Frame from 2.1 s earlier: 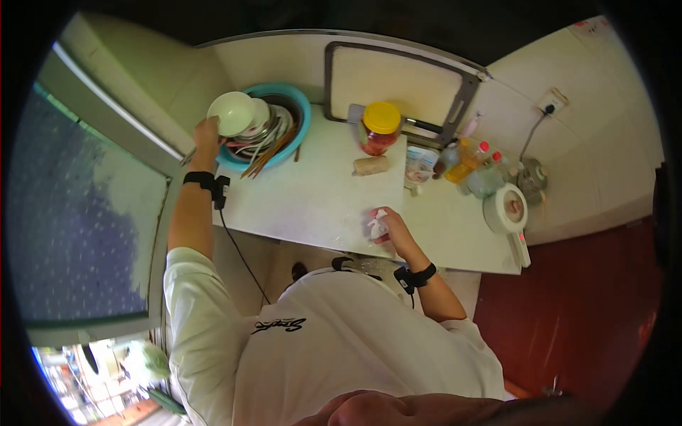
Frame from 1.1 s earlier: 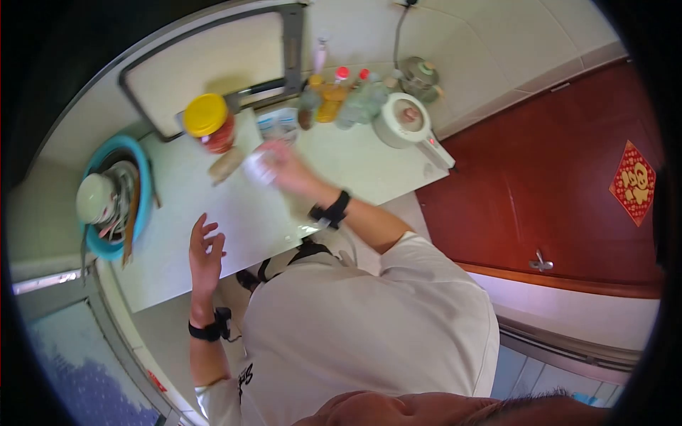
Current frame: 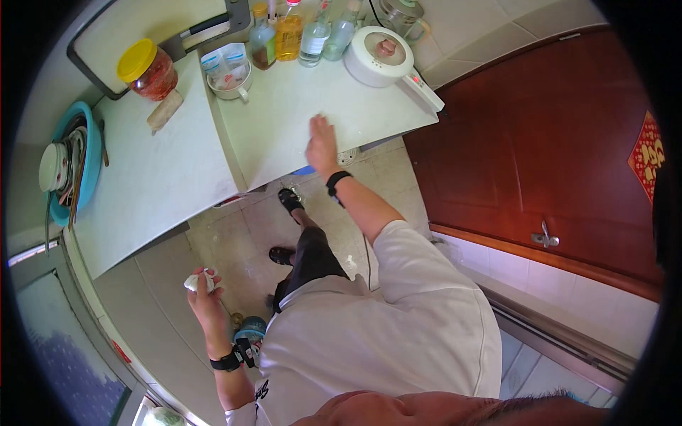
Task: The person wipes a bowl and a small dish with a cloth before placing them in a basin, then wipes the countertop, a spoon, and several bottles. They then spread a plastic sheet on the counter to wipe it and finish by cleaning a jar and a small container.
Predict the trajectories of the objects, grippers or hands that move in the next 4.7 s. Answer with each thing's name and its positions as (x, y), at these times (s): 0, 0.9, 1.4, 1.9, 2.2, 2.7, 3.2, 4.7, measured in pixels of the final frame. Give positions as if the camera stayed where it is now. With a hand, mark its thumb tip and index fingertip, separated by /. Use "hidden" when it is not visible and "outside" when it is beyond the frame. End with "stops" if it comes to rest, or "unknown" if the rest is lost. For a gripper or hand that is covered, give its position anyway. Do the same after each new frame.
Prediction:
white wiping cloth: (199, 282) (269, 297) (293, 299) (295, 315) (287, 317) (263, 333) (234, 346) (100, 270)
small crumpled tissue wad: hidden hidden (261, 195) (228, 146) (206, 109) (206, 209) hidden hidden
left hand: (200, 275)/(200, 268) (268, 290)/(266, 286) (289, 293)/(288, 289) (292, 308)/(290, 304) (283, 311)/(282, 306) (259, 329)/(258, 323) (230, 343)/(228, 336) (101, 273)/(97, 254)
right hand: (314, 139)/(313, 120) (329, 111)/(332, 95) (275, 194)/(260, 196) (273, 132)/(258, 128) (218, 105)/(202, 99) (221, 212)/(201, 217) (180, 145)/(173, 130) (112, 241)/(93, 230)

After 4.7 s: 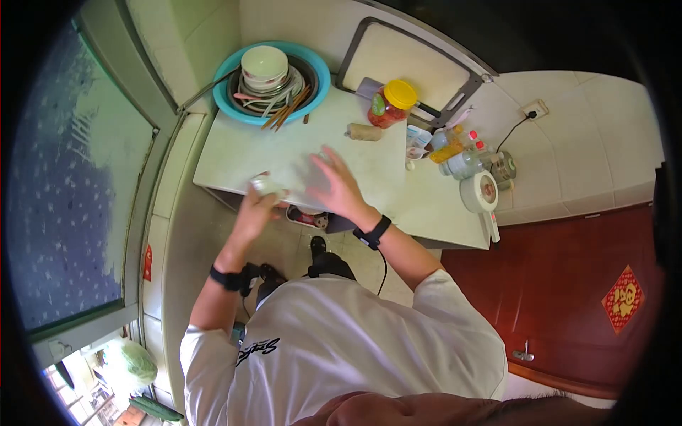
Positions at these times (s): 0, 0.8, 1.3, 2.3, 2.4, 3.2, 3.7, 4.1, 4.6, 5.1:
white wiping cloth: (263, 186) (400, 181) (314, 162) (325, 179) (341, 159) (354, 147) (339, 166) (354, 165) (402, 190) (403, 185)
long metal spoon: (307, 117) (324, 118) (313, 144) (313, 188) (301, 178) (306, 187) (316, 192) (310, 194) (289, 84) (304, 79)
left hand: (275, 190)/(268, 172) (316, 133)/(308, 135) (304, 187)/(302, 190) (306, 211)/(307, 218) (295, 212)/(298, 220) (295, 215)/(302, 221) (302, 220)/(310, 228) (290, 210)/(298, 220) (289, 90)/(286, 87) (302, 93)/(293, 84)
right hand: (318, 181)/(313, 158) (406, 177)/(396, 167) (318, 166)/(304, 157) (323, 177)/(314, 177) (336, 156)/(330, 153) (352, 144)/(352, 134) (335, 148)/(322, 159) (362, 143)/(352, 144) (410, 174)/(401, 174) (411, 174)/(402, 167)

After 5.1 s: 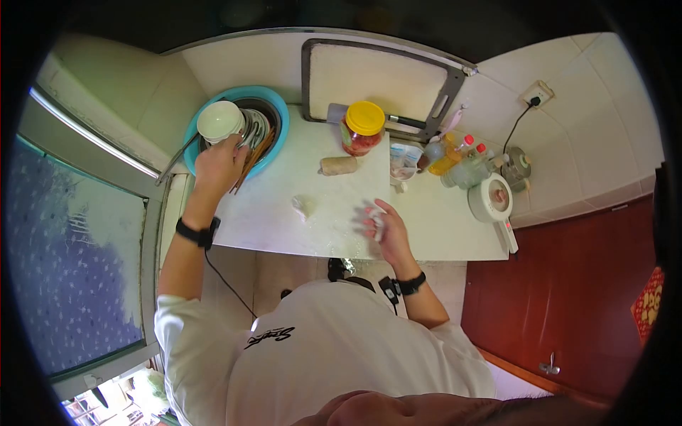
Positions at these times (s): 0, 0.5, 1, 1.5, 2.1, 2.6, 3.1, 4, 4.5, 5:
white wiping cloth: (377, 224) (329, 173) (397, 171) (426, 131) (446, 106) (432, 99) (430, 112) hidden hidden hidden
small crumpled tissue wad: (302, 206) (286, 209) (278, 205) (270, 202) stops
beige cylindrical roll: (339, 166) (339, 172) (383, 170) (400, 153) stops
gray-edged white cutting board: (380, 86) (380, 86) (380, 86) (380, 86) (378, 84) (360, 79) stops
left hand: (246, 153)/(238, 144) (283, 222)/(290, 212) (287, 212)/(287, 189) (348, 145)/(330, 116) (318, 84)/(299, 69) (299, 74)/(276, 68) (306, 74)/(274, 65) (301, 76)/(274, 60) (305, 75)/(272, 56) (306, 80)/(271, 57)
right hand: (384, 210)/(376, 203) (340, 182)/(332, 171) (391, 169)/(392, 159) (421, 129)/(433, 118) (438, 101)/(444, 97) (419, 92)/(429, 89) (427, 110)/(438, 103) (403, 124)/(401, 115) (401, 121)/(404, 111) (400, 122)/(407, 111)

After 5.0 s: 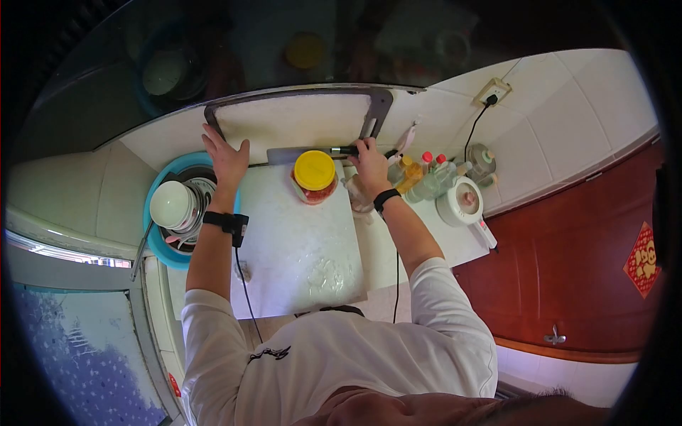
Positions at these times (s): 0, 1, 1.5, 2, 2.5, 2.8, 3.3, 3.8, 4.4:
white wiping cloth: hidden (351, 195) (317, 184) (306, 267) (284, 210) (307, 197) (316, 358) (307, 405) (320, 417)
cleaver with black handle: (298, 154) (312, 154) stops
jar with yellow lid: (314, 176) (272, 271) (241, 373) (265, 410) outside (316, 421) outside outside outside
left hand: (245, 141)/(203, 125) (285, 284)/(271, 247) (254, 380)/(220, 366) (274, 414)/(243, 408) outside (322, 424)/outside outside outside outside
right hand: (352, 158)/(356, 145) (349, 199)/(348, 188) (322, 187)/(316, 177) (300, 275)/(299, 258) (291, 211)/(279, 202) (310, 205)/(306, 196) (320, 359)/(317, 358) (299, 411)/(302, 403) (311, 420)/(312, 420)

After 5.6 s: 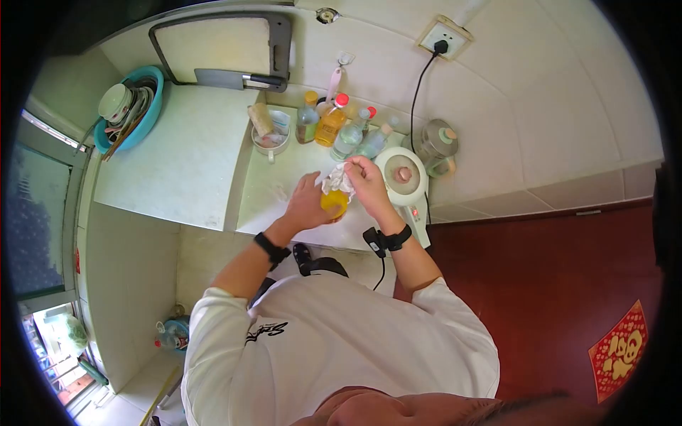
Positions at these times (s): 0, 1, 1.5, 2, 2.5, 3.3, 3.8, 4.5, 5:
white wiping cloth: (338, 180) (177, 170) (178, 170) (175, 169) (180, 134) (195, 148) (207, 119) (214, 107) (215, 97)
left hand: (336, 206)/(329, 177) (149, 171)/(150, 169) (167, 157)/(167, 155) (160, 151)/(159, 149) (151, 133)/(145, 132) (195, 172)/(194, 148) (206, 138)/(206, 116) (208, 125)/(204, 104) (206, 111)/(204, 94)
right hand: (346, 166)/(344, 165) (210, 160)/(214, 166) (189, 166)/(198, 156) (188, 165)/(192, 164) (212, 131)/(216, 130) unknown

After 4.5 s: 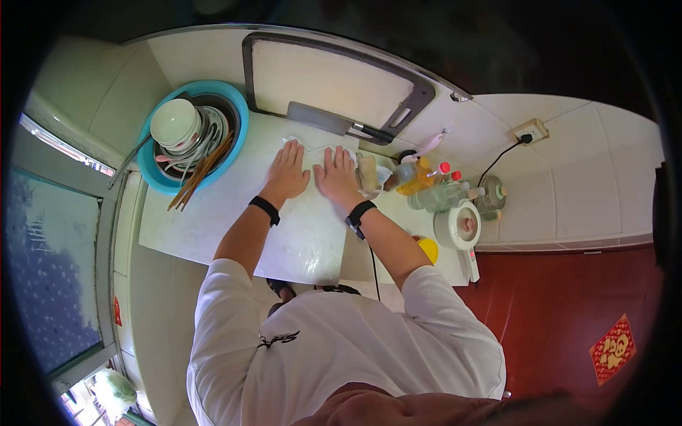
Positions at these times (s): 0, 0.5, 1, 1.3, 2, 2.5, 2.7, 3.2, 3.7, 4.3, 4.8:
white wiping cloth: (312, 150) (313, 138) (271, 184) (230, 193) (268, 235) (314, 263) (327, 272) (335, 300) (285, 241) (210, 218) (159, 196)
left hand: (307, 171)/(298, 145) (299, 152)/(292, 130) (256, 210)/(247, 184) (225, 226)/(215, 202) (263, 270)/(249, 250) (298, 290)/(299, 274) (319, 295)/(320, 285) (306, 319)/(306, 312) (284, 271)/(268, 248) (202, 243)/(201, 225) (149, 204)/(147, 194)
right hand: (316, 168)/(329, 149) (313, 161)/(327, 140) (281, 209)/(287, 182) (244, 214)/(246, 185) (303, 245)/(289, 231) (344, 266)/(333, 263) (352, 271)/(345, 268) (363, 287)/(361, 284) (313, 250)/(306, 226) (225, 227)/(224, 202) (168, 211)/(167, 189)

